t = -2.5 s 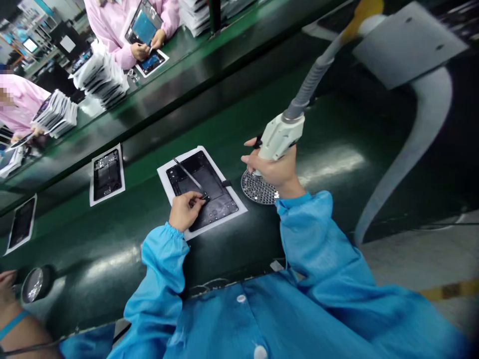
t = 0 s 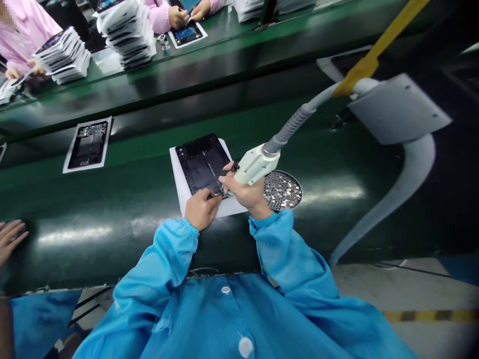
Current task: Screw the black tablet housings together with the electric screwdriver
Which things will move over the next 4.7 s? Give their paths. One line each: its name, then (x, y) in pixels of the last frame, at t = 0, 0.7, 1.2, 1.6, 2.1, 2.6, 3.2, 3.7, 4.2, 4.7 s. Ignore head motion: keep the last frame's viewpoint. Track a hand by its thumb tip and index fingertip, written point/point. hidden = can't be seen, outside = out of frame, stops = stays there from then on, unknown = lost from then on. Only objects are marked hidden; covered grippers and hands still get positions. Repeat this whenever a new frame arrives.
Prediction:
white electric screwdriver: (255, 166) (244, 172) (309, 133) (318, 132) (308, 136) (307, 136) (261, 156) (236, 171) (236, 177) (236, 177)
right hand: (219, 176)/(226, 172) (212, 184)/(219, 179) (249, 156)/(260, 148) (263, 152)/(276, 148) (260, 154)/(270, 151) (258, 155)/(268, 152) (221, 172)/(231, 176) (205, 186)/(212, 190) (205, 188)/(213, 193) (204, 189)/(211, 188)

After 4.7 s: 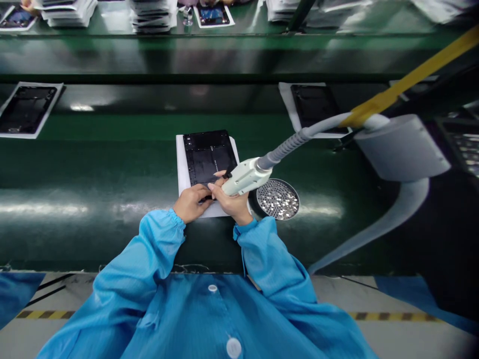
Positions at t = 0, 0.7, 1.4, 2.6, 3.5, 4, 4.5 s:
white electric screwdriver: (246, 177) (257, 171) (294, 168) (262, 172) (236, 174) (232, 164) (265, 165)
black tablet housing on white sheet: (210, 162) (210, 164) (216, 174) (185, 92) stops
black tablet housing on white sheet: (316, 107) (316, 107) (316, 107) (316, 107) (316, 107) (333, 85) (293, 116)
left hand: (211, 199)/(216, 195) (211, 202)/(211, 202) (187, 195)/(177, 200) (169, 157)/(166, 150) (225, 153)/(225, 152) (255, 119)/(256, 120) unknown
right hand: (209, 184)/(216, 185) (217, 179)/(224, 173) (248, 170)/(256, 169) (238, 175)/(240, 178) (225, 193)/(229, 162) (227, 183)/(231, 153) (258, 176)/(260, 160)

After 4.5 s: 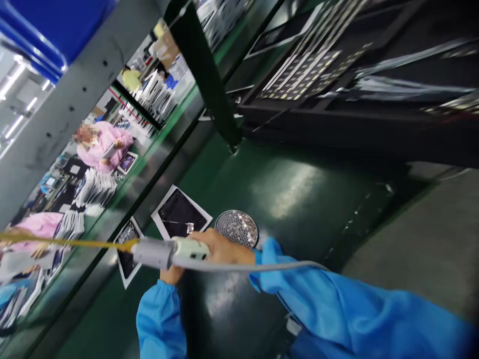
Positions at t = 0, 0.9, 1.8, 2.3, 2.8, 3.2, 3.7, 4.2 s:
white electric screwdriver: (190, 251) (218, 203) (214, 205) (219, 206) (220, 210) (195, 241) (200, 254) (215, 212)
black tablet housing on white sheet: (184, 196) (187, 258) (191, 256) (191, 256) (191, 256) (186, 251) (186, 248) (190, 247)
flex cable with small circuit board: (177, 223) (187, 275) (176, 270) (192, 268) (191, 269) (188, 257) stops
right hand: (191, 266)/(185, 252) (205, 224)/(204, 214) (205, 226)/(206, 217) (204, 228)/(205, 218) (201, 234)/(205, 221) (185, 264)/(187, 256) (189, 274)/(199, 275) (199, 236)/(202, 227)

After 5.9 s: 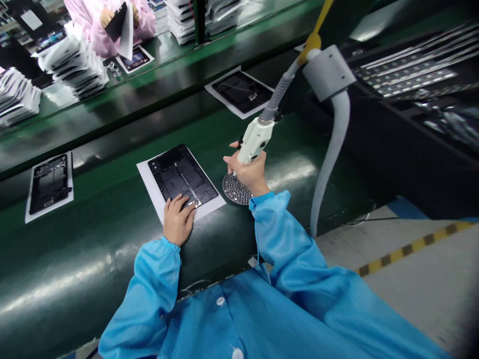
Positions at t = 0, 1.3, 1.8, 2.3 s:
white electric screwdriver: (255, 140) (203, 181) (224, 168) (230, 166)
left hand: (194, 210)/(196, 205) (199, 212)/(197, 202) (199, 214)/(196, 202) (162, 210)/(158, 217)
right hand: (224, 157)/(229, 148) (178, 198)/(182, 187) (192, 186)/(197, 175) (199, 182)/(204, 171)

